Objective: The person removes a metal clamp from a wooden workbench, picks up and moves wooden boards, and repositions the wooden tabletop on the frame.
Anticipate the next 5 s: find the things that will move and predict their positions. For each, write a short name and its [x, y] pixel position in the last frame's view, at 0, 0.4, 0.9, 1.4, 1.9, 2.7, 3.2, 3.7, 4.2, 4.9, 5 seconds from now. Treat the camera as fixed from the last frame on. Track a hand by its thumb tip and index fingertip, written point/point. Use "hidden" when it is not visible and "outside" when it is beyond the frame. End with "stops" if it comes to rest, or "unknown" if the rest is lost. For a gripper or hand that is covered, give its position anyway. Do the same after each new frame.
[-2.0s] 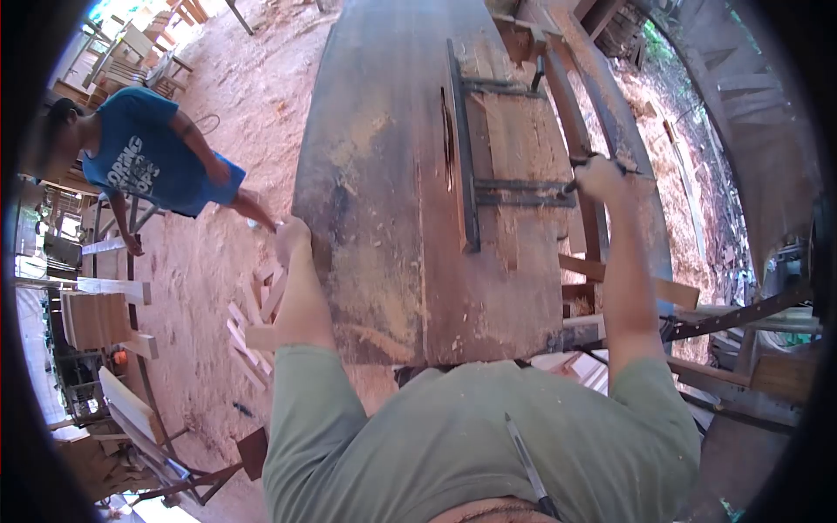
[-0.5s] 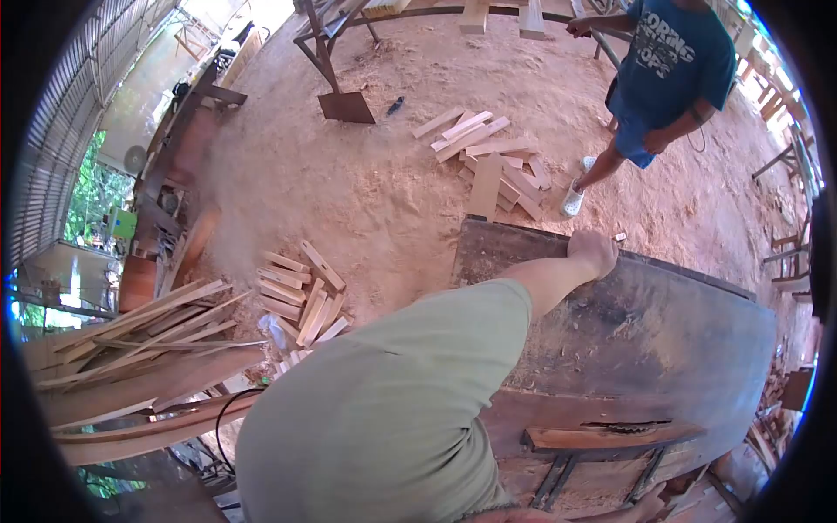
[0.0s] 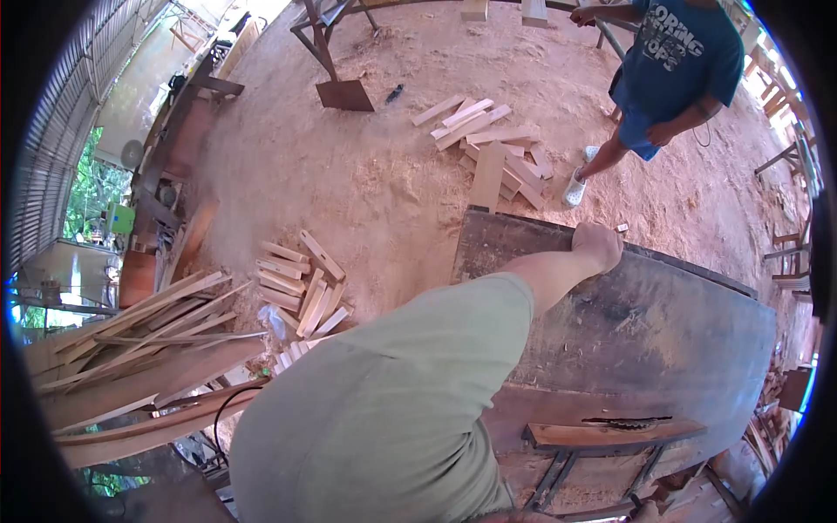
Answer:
metal clamp fence with wooden face: [611, 442] [610, 442] [606, 446] [616, 446] [608, 459] [611, 471] [614, 473] [585, 478] stops
left hand: [617, 238]/[605, 247] [617, 239]/[605, 247] [621, 240]/[605, 246] [621, 240]/[604, 243] [625, 245]/[606, 240] [627, 250]/[606, 239] [623, 245]/[605, 235] [621, 248]/[605, 233] [478, 393]/[481, 391] [423, 332]/[431, 323] [384, 398]/[418, 390]
right hand: [654, 495]/[657, 493] [654, 497]/[657, 494] [647, 493]/[641, 496] [631, 481]/[636, 476] [590, 441]/[614, 445] [577, 460]/[594, 467] [575, 461]/[595, 469] [498, 471]/[519, 482] outside unknown

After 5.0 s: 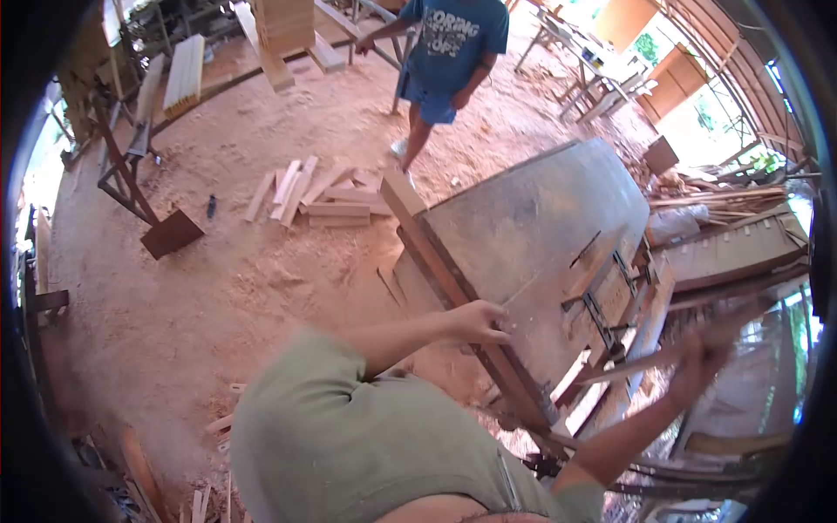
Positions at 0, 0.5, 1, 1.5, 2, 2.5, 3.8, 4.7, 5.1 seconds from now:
long wooden board: [680, 350] [363, 324] [247, 375] [241, 442] [258, 360] [285, 357] [274, 349] [272, 360] [292, 330]
left hand: [504, 338]/[507, 319] [331, 301]/[346, 306] [214, 368]/[224, 374] [229, 426]/[244, 432] [270, 374]/[267, 374] [300, 361]/[289, 357] [297, 367]/[286, 368] [302, 380]/[290, 378] [308, 356]/[297, 352]
right hand: [691, 342]/[714, 321] [406, 340]/[430, 273] [488, 305]/[496, 306] [351, 341]/[344, 300] [424, 326]/[430, 320] [443, 345]/[452, 328] [425, 324]/[431, 316] [380, 378]/[362, 357] [410, 379]/[405, 367]

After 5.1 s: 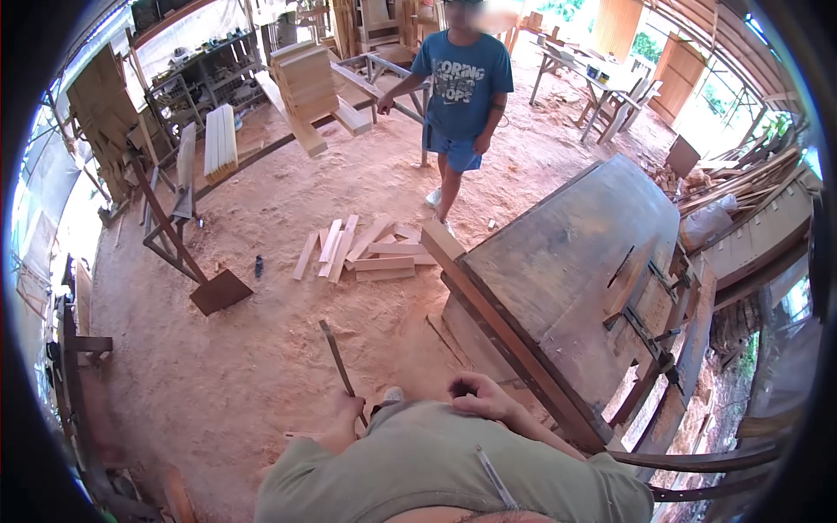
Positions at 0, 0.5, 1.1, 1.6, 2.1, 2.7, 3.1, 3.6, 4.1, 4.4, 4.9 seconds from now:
long wooden board: [345, 377] [345, 397] [359, 382] [329, 271] [428, 325] [440, 360] [461, 408] [470, 423] [502, 381] [501, 361] [520, 358]
large wooden saw tabletop: [582, 259] [582, 259] [582, 259] [582, 259] [582, 259] [582, 259] [582, 259] [586, 284] [581, 300] [584, 292] [581, 290]
left hand: [362, 400]/[351, 397] [362, 406]/[350, 394] [370, 407]/[362, 401] [349, 286]/[352, 294] [352, 228]/[372, 237] [422, 303]/[408, 298] [419, 343]/[408, 345] [391, 369]/[387, 366] [456, 336]/[445, 337] [473, 318]/[461, 315] [521, 324]/[483, 322]
right hand: [459, 408]/[454, 397] [571, 409]/[573, 388] [533, 334]/[538, 319] [497, 424]/[514, 409] [522, 420]/[537, 403] [610, 342]/[604, 342] [608, 397]/[621, 404] [607, 370]/[594, 372] [619, 365]/[606, 373] [625, 363]/[610, 370] unknown

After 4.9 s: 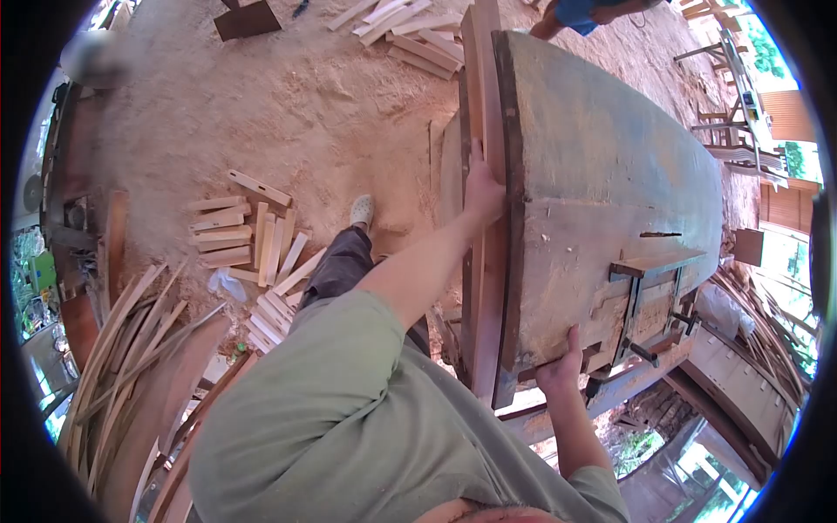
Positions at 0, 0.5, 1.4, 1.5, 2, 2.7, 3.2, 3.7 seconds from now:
long wooden board: [487, 216] [489, 197] [502, 18] stops
large wooden saw tabletop: [607, 209] [605, 205] [627, 200] [622, 195] [633, 199] [636, 202] [651, 217] [651, 217]
left hand: [518, 176]/[477, 140] [518, 170]/[496, 144] [471, 13]/[469, 14] [514, 23]/[514, 19] [557, 67]/[549, 61] [565, 62]/[548, 56] [621, 175]/[619, 172] [617, 261]/[617, 262]

